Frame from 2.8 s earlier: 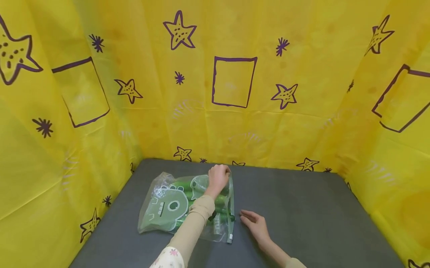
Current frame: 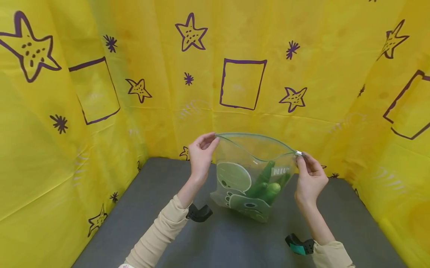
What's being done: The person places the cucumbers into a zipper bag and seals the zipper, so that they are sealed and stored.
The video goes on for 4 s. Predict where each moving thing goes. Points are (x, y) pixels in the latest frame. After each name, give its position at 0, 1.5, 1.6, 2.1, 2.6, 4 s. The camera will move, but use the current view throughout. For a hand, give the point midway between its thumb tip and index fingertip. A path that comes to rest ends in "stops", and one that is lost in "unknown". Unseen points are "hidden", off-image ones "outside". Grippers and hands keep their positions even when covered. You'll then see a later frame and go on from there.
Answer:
clear green-printed zipper bag of cucumbers: (253, 177) (246, 184) (245, 184) (247, 183) (248, 182) (260, 200)
left hand: (215, 135) (276, 153) (274, 152) (251, 150) (237, 148) (207, 153)
right hand: (299, 154) (278, 155) (279, 153) (292, 153) (294, 153) (325, 167)

